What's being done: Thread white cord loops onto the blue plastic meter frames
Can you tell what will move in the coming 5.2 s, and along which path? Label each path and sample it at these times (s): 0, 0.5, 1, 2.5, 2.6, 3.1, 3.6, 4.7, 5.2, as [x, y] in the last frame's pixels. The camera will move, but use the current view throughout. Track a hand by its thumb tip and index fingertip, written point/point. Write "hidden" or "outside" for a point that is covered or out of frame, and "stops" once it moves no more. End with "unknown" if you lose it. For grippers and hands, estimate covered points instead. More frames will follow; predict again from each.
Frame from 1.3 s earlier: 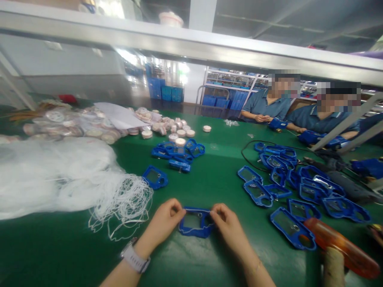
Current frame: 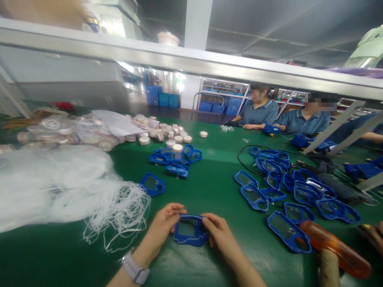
blue plastic meter frame: [191, 230] [191, 228] [197, 218] [188, 239] [187, 240] [186, 241] [178, 251] [191, 216] [194, 214]
white cord loop: [190, 227] [190, 227] [196, 216] hidden hidden hidden hidden hidden hidden
left hand: [182, 213]/[183, 208] [182, 213]/[186, 209] [186, 218]/[188, 206] [186, 225]/[193, 223] [186, 226]/[192, 225] [187, 223]/[188, 227] [188, 229]/[181, 236] [194, 236]/[193, 236] [190, 233]/[192, 232]
right hand: [202, 217]/[199, 220] [202, 218]/[199, 219] [211, 211]/[207, 212] [198, 225]/[195, 224] [198, 224]/[195, 224] [197, 227]/[195, 227] [189, 238]/[185, 234] [202, 218]/[199, 212] [205, 216]/[202, 210]

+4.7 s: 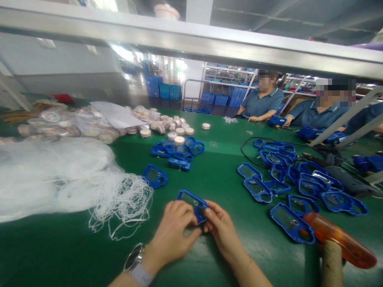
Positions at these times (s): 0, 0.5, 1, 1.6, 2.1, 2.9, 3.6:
left hand: [197, 227]/[196, 227] [192, 224]/[195, 223] [182, 201]/[178, 188] [186, 202]/[180, 188] [190, 210]/[173, 186] [193, 217]/[174, 186] [189, 209]/[176, 187]
right hand: [205, 210]/[202, 204] [208, 207]/[205, 202] [213, 204]/[209, 198] [210, 210]/[206, 199] [209, 209]/[206, 199] [199, 219]/[203, 200] [208, 215]/[204, 202]

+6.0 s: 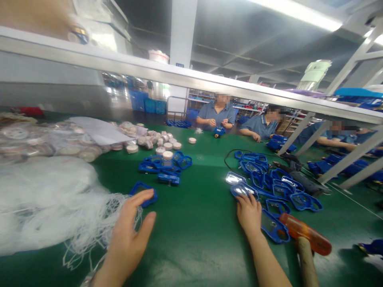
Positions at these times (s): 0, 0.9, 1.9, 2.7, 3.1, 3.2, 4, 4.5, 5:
blue plastic meter frame: [144, 194] [200, 226] [206, 226] stops
white cord loop: hidden hidden [157, 222] [183, 231] [163, 220] [177, 235] [182, 239] [190, 242] [204, 226]
white cord loop: hidden hidden hidden [202, 250] [207, 277] [202, 281] [192, 278] stops
left hand: [155, 212]/[152, 195] [154, 220]/[158, 211] [158, 219]/[156, 224] [167, 210]/[163, 216] [160, 214]/[159, 219] [167, 220]/[165, 226] [173, 231]/[178, 227] [177, 233]/[182, 235] [192, 216]/[190, 219]
right hand: [240, 204]/[236, 198] [208, 217]/[203, 210] [216, 214]/[212, 210] [207, 238]/[203, 241] [208, 268]/[199, 266] [201, 260]/[203, 259] [192, 250]/[185, 249] [201, 239]/[199, 242] [219, 217]/[219, 222]

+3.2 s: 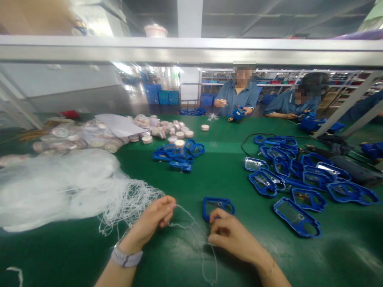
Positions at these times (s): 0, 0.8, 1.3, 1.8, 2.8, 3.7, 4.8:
blue plastic meter frame: [218, 208] [218, 208] [218, 208] [218, 208] [217, 210] [208, 211] [207, 212]
white cord loop: [186, 218] [192, 221] [199, 225] [214, 211] [216, 207] [208, 209] [207, 210]
white cord loop: [209, 261] [200, 255] stops
left hand: [175, 204]/[175, 209] [183, 214]/[188, 211] [186, 216]/[191, 218] [201, 202]/[199, 204] [205, 198]/[203, 202] [198, 198]/[201, 194] [201, 194]/[202, 193]
right hand: [210, 242]/[211, 242] [202, 232]/[196, 230] [210, 224]/[208, 226] [230, 204]/[230, 209] [227, 200]/[231, 204] [220, 203]/[215, 204] [216, 204]/[212, 205]

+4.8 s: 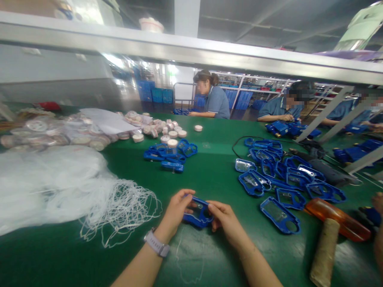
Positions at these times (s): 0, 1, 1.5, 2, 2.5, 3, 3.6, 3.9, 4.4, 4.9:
blue plastic meter frame: [198, 212] [201, 203] [200, 199] [200, 197] [200, 198] [198, 201] [201, 198] [200, 196] stops
left hand: [193, 195]/[194, 193] [188, 196]/[191, 188] [186, 193]/[189, 185] [186, 192]/[187, 185] [187, 194]/[189, 185] [189, 202]/[189, 188] [188, 195]/[189, 186] [187, 193]/[187, 183] [187, 193]/[185, 182] [194, 198]/[184, 182]
right hand: [208, 204]/[203, 205] [216, 203]/[209, 199] [214, 208]/[209, 196] [213, 210]/[210, 194] [214, 209]/[211, 194] [210, 211]/[208, 195] [215, 209]/[212, 193] stops

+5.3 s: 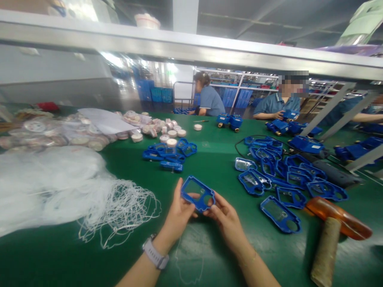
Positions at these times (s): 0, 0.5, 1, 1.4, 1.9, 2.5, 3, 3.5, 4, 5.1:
blue plastic meter frame: [198, 195] [201, 196] [202, 196] [202, 200] [206, 210] [241, 195] [248, 197] stops
blue plastic meter frame: [171, 166] [171, 166] [171, 166] [171, 166] [171, 166] [171, 166] [187, 181] [187, 201] [181, 201] [179, 200]
white cord loop: [190, 257] [190, 257] [190, 257] [190, 257] [190, 257] [190, 257] [190, 257] [190, 258] [190, 241] [195, 222]
left hand: [197, 202]/[180, 180] [204, 208]/[182, 184] [189, 196]/[187, 184] [186, 194]/[190, 190] [192, 201]/[195, 209] [180, 182]/[177, 169] [183, 184]/[189, 181] [179, 198]/[189, 197] [190, 222]/[186, 233] [175, 211]/[179, 201]
right hand: [213, 205]/[211, 191] [205, 209]/[212, 189] [205, 210]/[209, 195] [215, 202]/[209, 198] [218, 202]/[211, 200] [252, 193]/[249, 191] [206, 218]/[199, 205] [193, 226]/[191, 228] [194, 225]/[185, 226] [205, 210]/[201, 206]

